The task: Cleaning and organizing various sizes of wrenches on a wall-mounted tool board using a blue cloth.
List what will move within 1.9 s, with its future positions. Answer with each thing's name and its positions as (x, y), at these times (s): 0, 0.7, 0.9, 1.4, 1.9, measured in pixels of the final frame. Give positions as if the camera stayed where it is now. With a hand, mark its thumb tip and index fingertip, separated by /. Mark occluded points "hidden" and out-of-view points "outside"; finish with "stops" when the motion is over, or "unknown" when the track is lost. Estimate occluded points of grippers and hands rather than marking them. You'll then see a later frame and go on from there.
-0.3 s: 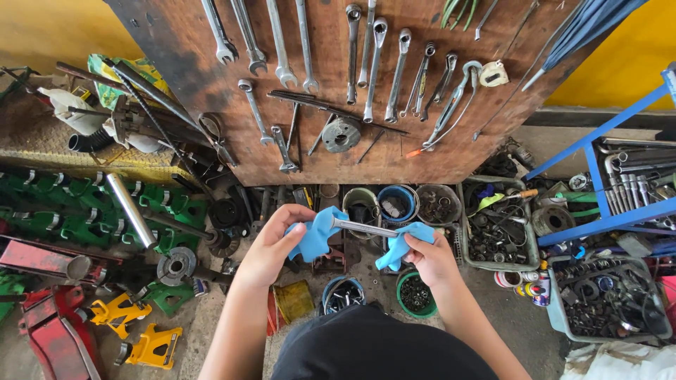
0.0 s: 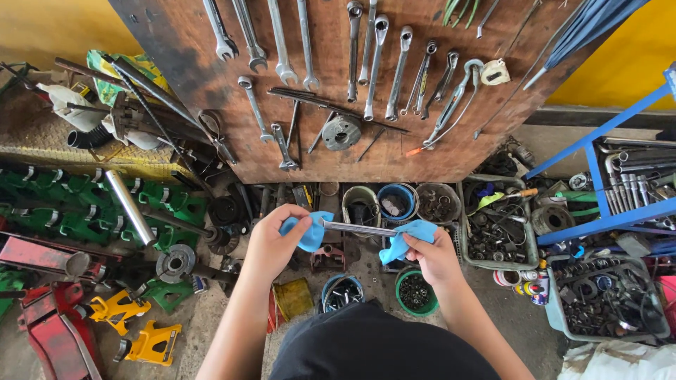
silver wrench: (361, 229) (372, 231) (371, 231) (373, 239) (386, 242)
blue cloth: (309, 230) (334, 229) (329, 226) (333, 277) (380, 290)
blue cloth: (408, 240) (406, 242) (406, 241) (414, 229) (416, 211)
left hand: (310, 222)/(308, 218) (335, 235)/(335, 227) (324, 232)/(326, 216) (336, 252)/(339, 250) (368, 281)/(369, 276)
right hand: (407, 236)/(405, 234) (406, 237)/(405, 235) (407, 236)/(406, 236) (413, 223)/(411, 221) (411, 203)/(413, 201)

